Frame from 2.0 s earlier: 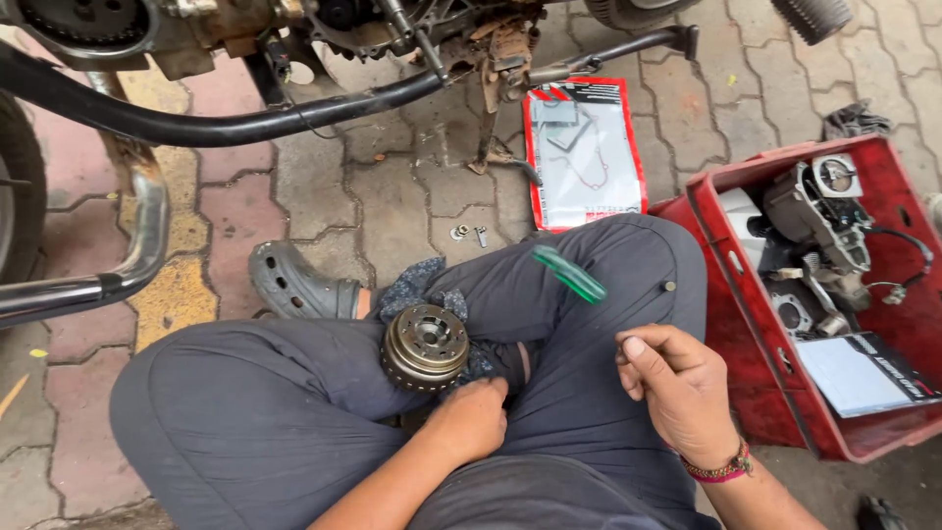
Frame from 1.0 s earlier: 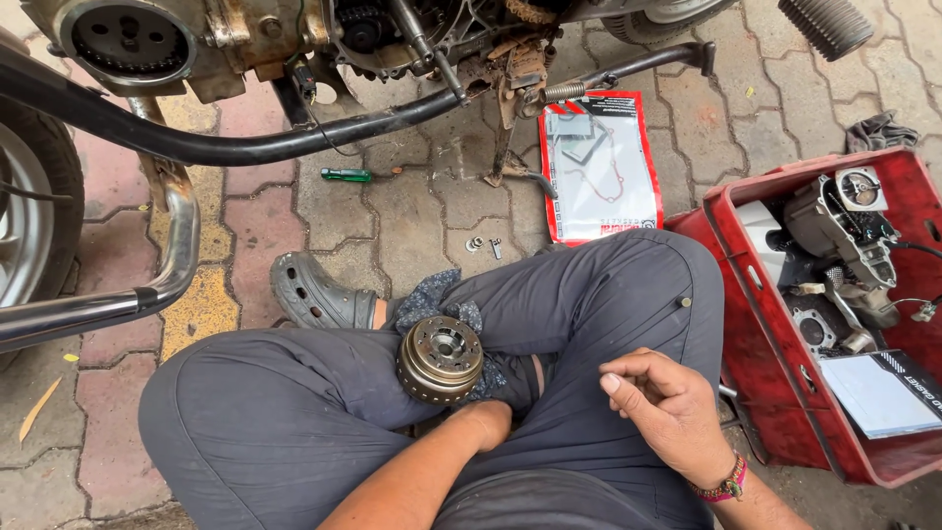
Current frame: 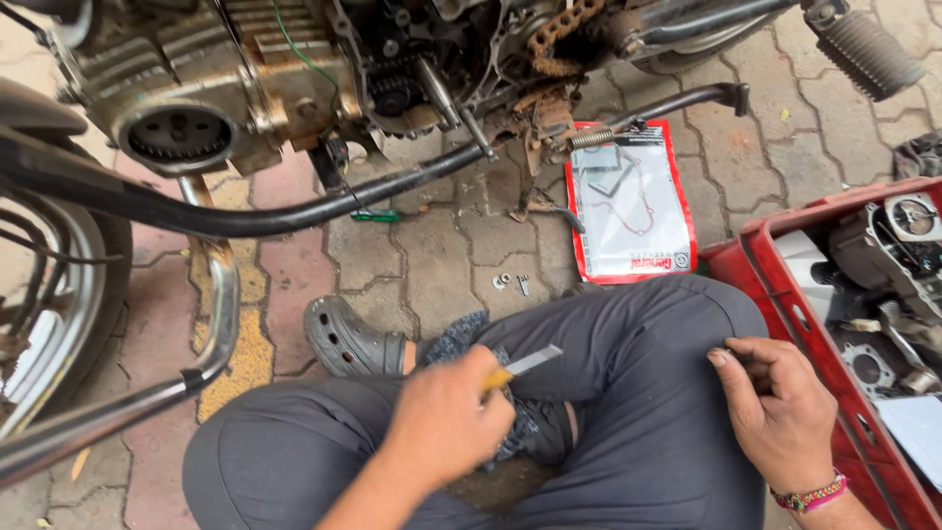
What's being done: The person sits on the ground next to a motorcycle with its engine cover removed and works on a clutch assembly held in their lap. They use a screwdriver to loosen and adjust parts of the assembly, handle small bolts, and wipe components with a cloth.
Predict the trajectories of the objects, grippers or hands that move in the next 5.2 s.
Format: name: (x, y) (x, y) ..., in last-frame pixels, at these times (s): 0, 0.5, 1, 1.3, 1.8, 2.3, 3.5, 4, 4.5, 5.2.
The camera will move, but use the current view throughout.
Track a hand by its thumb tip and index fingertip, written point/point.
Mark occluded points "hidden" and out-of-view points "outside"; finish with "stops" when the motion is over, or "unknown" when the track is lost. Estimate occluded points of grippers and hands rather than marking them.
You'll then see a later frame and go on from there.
green screwdriver handle: (375, 216) hidden hidden hidden (490, 252) (481, 393) (507, 400) (490, 425) (525, 431) (517, 413)
yellow-sleeved screwdriver shaft: (515, 370) (424, 244) (437, 248) (446, 250) (465, 256) (459, 377) (465, 439) (462, 444) (495, 454) (481, 482)
left hand: (503, 392)/(489, 377) (403, 253)/(407, 225) (422, 253)/(421, 242) (422, 266)/(416, 254) (474, 281)/(477, 284) (470, 403)/(481, 392) (459, 452)/(481, 438) (470, 464)/(462, 448) (517, 491)/(486, 399) (495, 438)/(492, 413)
right hand: (714, 354)/(735, 344) (720, 339)/(748, 330) (697, 367)/(717, 351) (719, 362)/(745, 347) (680, 317)/(693, 299) (502, 357)/(487, 368) (546, 353)/(527, 361) (516, 384)/(506, 398) (521, 401)/(512, 423) (522, 379)/(485, 392)

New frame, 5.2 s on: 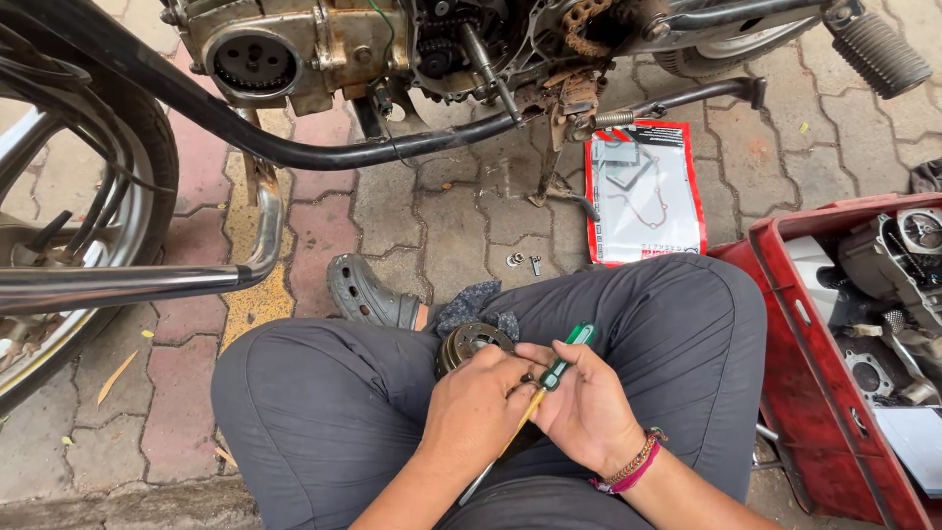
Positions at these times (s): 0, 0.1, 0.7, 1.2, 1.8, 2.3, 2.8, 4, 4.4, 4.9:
green screwdriver handle: (567, 355) (566, 363) (624, 385) (501, 429) (455, 357) (440, 408) (471, 494) (500, 460) stops
yellow-sleeved screwdriver shaft: (512, 431) (510, 436) (528, 418) (481, 468) (466, 473) (453, 477) (488, 376) (487, 366) stops
small metal roller: hidden hidden hidden hidden (544, 378) (542, 374) (549, 347) (503, 335) hidden hidden
left hand: (531, 390)/(529, 369) (531, 398)/(530, 381) (506, 404)/(494, 394) (501, 415)/(510, 411) (443, 396)/(476, 376) (459, 450)/(457, 431) (478, 441)/(491, 423) (489, 421)/(498, 405) stops
right hand: (559, 343)/(522, 352) (557, 350)/(518, 360) (580, 391)/(556, 388) (524, 435)/(511, 405) (548, 388)/(537, 374) (545, 381)/(535, 369) (556, 351)/(542, 338) (503, 342)/(503, 327) (495, 343)/(490, 328) (492, 341)/(491, 331)

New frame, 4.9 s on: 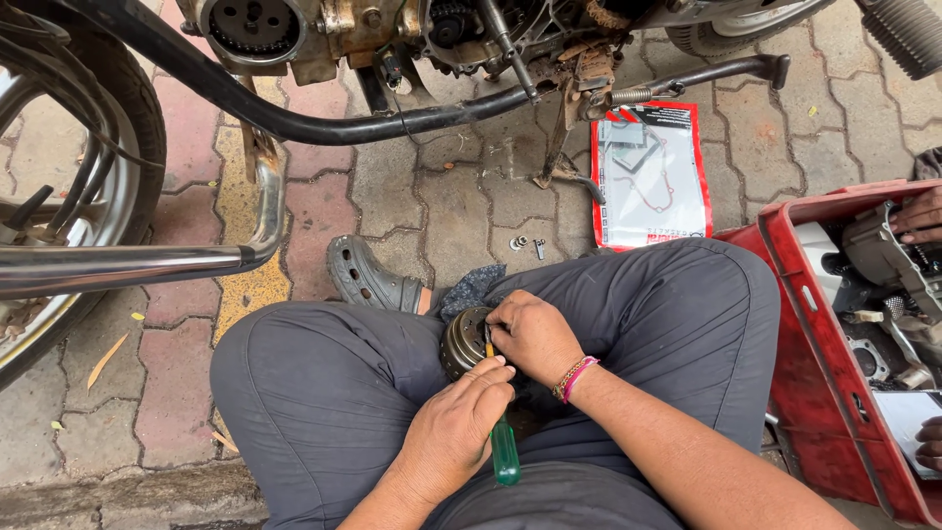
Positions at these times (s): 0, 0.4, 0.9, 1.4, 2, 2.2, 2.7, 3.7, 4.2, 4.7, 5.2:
green screwdriver handle: (505, 450) (503, 449) (502, 447) (494, 446) (461, 473) (435, 475) (415, 469) (817, 202) hidden hidden hidden
yellow-sleeved screwdriver shaft: (490, 353) (491, 352) (491, 352) (490, 352) (480, 362) (464, 361) (452, 362) (813, 274) hidden hidden hidden
left hand: (491, 413)/(503, 395) (492, 414)/(503, 394) (491, 413)/(503, 392) (488, 415)/(500, 393) (474, 431)/(482, 412) (463, 415)/(463, 410) (452, 411)/(446, 406) (442, 351)/(419, 320) (459, 351)/(433, 319) (463, 355)/(433, 325) (468, 355)/(436, 322)
right hand: (494, 331)/(492, 320) (495, 332)/(497, 320) (496, 332)/(501, 323) (494, 326)/(502, 320) (499, 327)/(504, 317) (494, 328)/(501, 316) (506, 327)/(512, 310) (799, 294)/(798, 283) (720, 356)/(720, 360) (878, 289)/(921, 286) (939, 275)/outside

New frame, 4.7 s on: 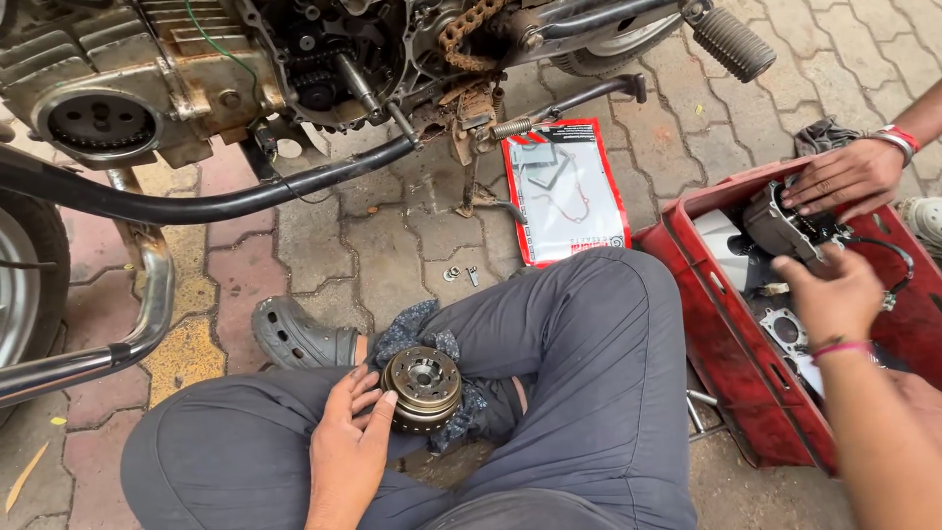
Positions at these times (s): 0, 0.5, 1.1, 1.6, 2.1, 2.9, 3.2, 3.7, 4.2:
toothed steel gear with hub: hidden hidden hidden hidden (826, 221) (835, 292) (687, 301) (452, 388) (313, 407)
left hand: (388, 396)/(359, 370) (393, 395)/(362, 367) (395, 395)/(363, 365) (395, 394)/(363, 365) (396, 393)/(364, 363) (396, 394)/(365, 364) (456, 395)/(416, 346) (379, 349)/(460, 336) (247, 383)/(313, 368)
right hand: (777, 265)/(814, 256) (822, 244)/(875, 235) (857, 243)/(836, 249) (824, 250)/(825, 258) (916, 258)/(834, 269) (870, 291)/(837, 283) (743, 307)/(691, 299) (486, 356)/(444, 385) (455, 403)/(462, 363)

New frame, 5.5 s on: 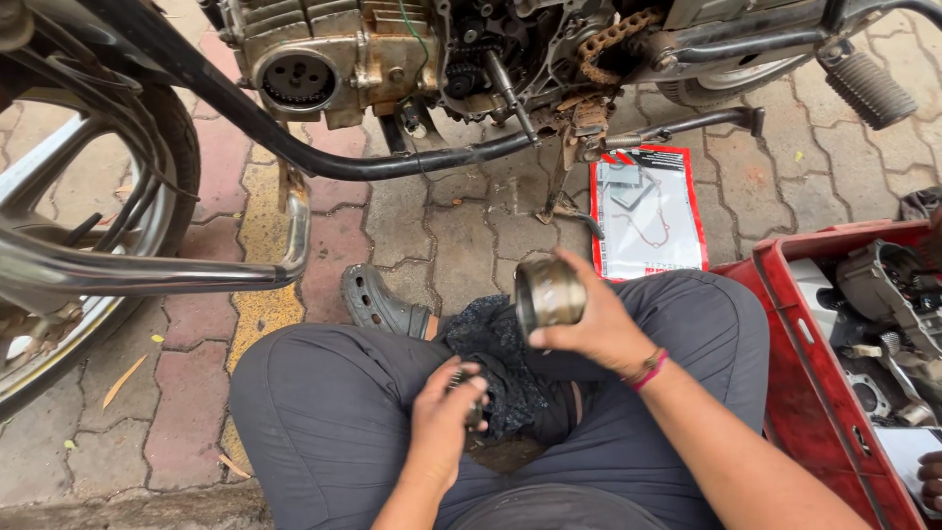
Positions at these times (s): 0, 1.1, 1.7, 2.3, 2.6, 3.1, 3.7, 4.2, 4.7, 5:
round metal clutch rotor assembly: (549, 300) (495, 368) (511, 384) hidden hidden hidden hidden hidden hidden hidden
toothed steel gear with hub: (468, 397) (373, 444) (452, 373) (454, 345) (491, 333) (496, 336) (510, 354) (507, 345) (492, 344) (498, 364)
dark blue patterned cloth: (497, 361) (497, 361) (492, 303) (490, 323) (512, 346) (518, 372) (554, 379) (538, 382) (519, 378) (543, 425)
left hand: (469, 376)/(471, 362) (367, 401)/(390, 398) (408, 320)/(478, 325) (430, 330)/(476, 322) (497, 343)/(495, 314) (498, 342)/(508, 330) (537, 366)/(497, 305) (540, 374)/(508, 305) (489, 347)/(513, 327) (528, 379)/(492, 310)
right hand: (535, 347)/(552, 256) (492, 422)/(485, 319) (526, 277)/(505, 297) (464, 370)/(475, 329) (510, 320)/(504, 315) (509, 383)/(517, 323) (520, 337)/(510, 319) (522, 347)/(512, 326) (493, 395)/(512, 323) (517, 359)/(501, 328)

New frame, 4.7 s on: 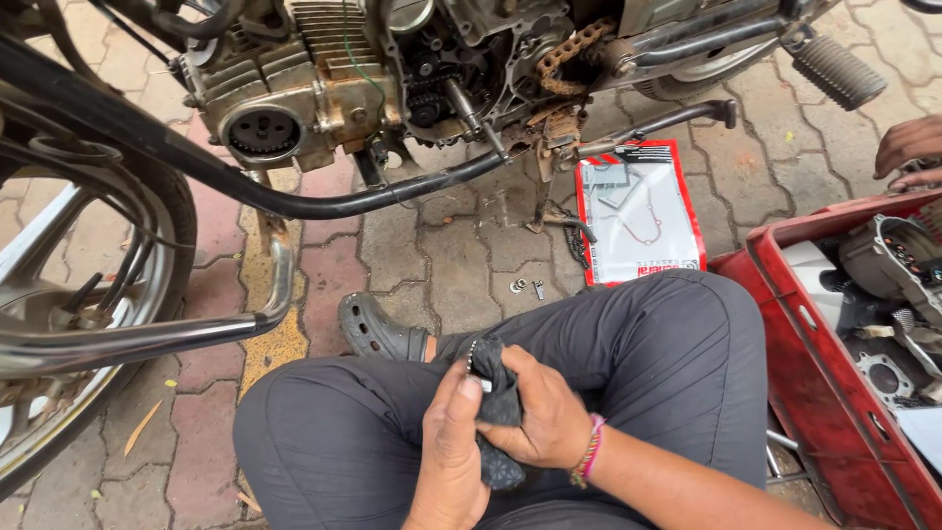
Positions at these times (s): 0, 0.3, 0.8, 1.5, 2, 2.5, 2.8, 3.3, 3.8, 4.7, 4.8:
toothed steel gear with hub: (475, 371) (482, 391) (487, 391) (456, 375) (448, 386) (465, 361) (481, 351) (488, 353) (482, 382) (501, 409) (486, 388)
dark blue patterned cloth: (499, 405) (529, 450) (537, 431) (515, 340) (483, 336) (497, 370) (508, 374) (510, 365) (524, 367) (542, 398) (531, 392)
left hand: (464, 378)/(492, 353) (502, 408)/(469, 338) (525, 422)/(485, 339) (404, 350)/(465, 337) (405, 361)/(449, 348) (448, 371)/(469, 336) (482, 370)/(474, 328) (493, 368)/(488, 332) (443, 359)/(486, 347) (479, 346)/(532, 385) (452, 345)/(517, 369)
right hand: (476, 424)/(488, 351) (498, 385)/(482, 355) (495, 379)/(490, 372) (519, 408)/(492, 386) (518, 398)/(484, 356) (510, 443)/(496, 423) (535, 410)/(509, 375) (509, 441)/(503, 378) (550, 396)/(514, 369) (525, 398)/(517, 372) (521, 391)/(519, 364)

